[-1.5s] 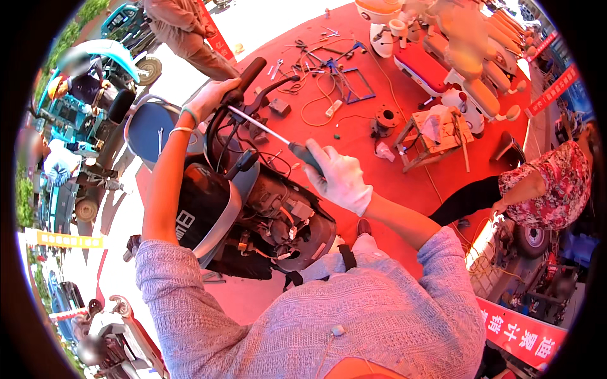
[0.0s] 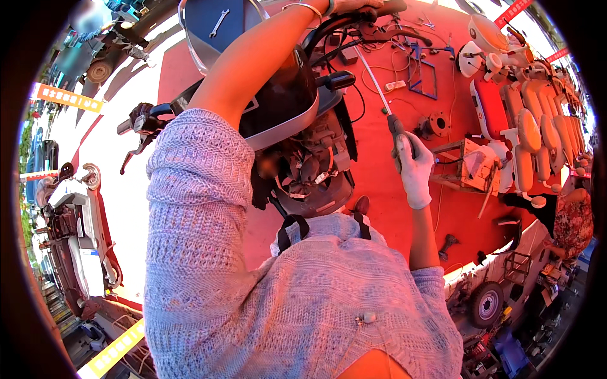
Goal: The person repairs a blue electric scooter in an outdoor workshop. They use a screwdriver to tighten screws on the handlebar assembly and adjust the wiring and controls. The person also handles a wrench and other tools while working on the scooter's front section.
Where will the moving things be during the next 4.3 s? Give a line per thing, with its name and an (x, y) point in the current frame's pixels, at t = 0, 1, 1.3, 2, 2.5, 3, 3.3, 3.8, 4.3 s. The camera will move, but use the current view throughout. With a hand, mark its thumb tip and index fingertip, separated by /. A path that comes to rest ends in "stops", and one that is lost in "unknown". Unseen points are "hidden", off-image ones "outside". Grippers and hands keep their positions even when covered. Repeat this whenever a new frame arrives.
long screwdriver with dark handle: (387, 109) (395, 97) (396, 98) (396, 97) (391, 99) (387, 100) (386, 100) (402, 95) (396, 96)
left hand: (377, 11)/(374, 21) (386, 19)/(380, 27) (386, 20)/(379, 27) (387, 19)/(380, 27) (388, 18)/(381, 27) (389, 17)/(381, 26) (388, 17)/(380, 25) (387, 13)/(378, 20) (382, 10)/(365, 14)
right hand: (401, 137)/(396, 135) (408, 123)/(402, 121) (409, 122)/(403, 120) (406, 124)/(403, 121) (395, 128)/(398, 124) (391, 130)/(392, 126) (389, 130)/(390, 127) (413, 118)/(410, 113) (416, 113)/(402, 126)

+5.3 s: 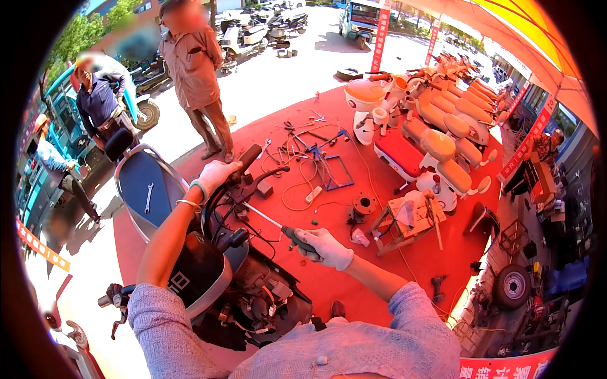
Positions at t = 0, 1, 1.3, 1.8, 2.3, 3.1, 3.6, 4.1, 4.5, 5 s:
long screwdriver with dark handle: (282, 227) (280, 219) (274, 217) (257, 198) (259, 195) (227, 194) (230, 191) (231, 194) (230, 193) (261, 186)
left hand: (239, 163)/(231, 178) (286, 212)/(303, 221) (282, 208)/(287, 227) (265, 188)/(273, 200) (269, 186)/(277, 193) (228, 187)/(240, 189) (237, 177)/(247, 181) (241, 184)/(248, 184) stops
right hand: (299, 230)/(295, 243) (298, 233)/(300, 226) (290, 232)/(292, 230) (272, 201)/(280, 210) (276, 197)/(283, 206) (243, 190)/(251, 196) (248, 192)/(248, 189) (247, 185)/(257, 192) (244, 184)/(249, 193) (279, 185)/(279, 190)

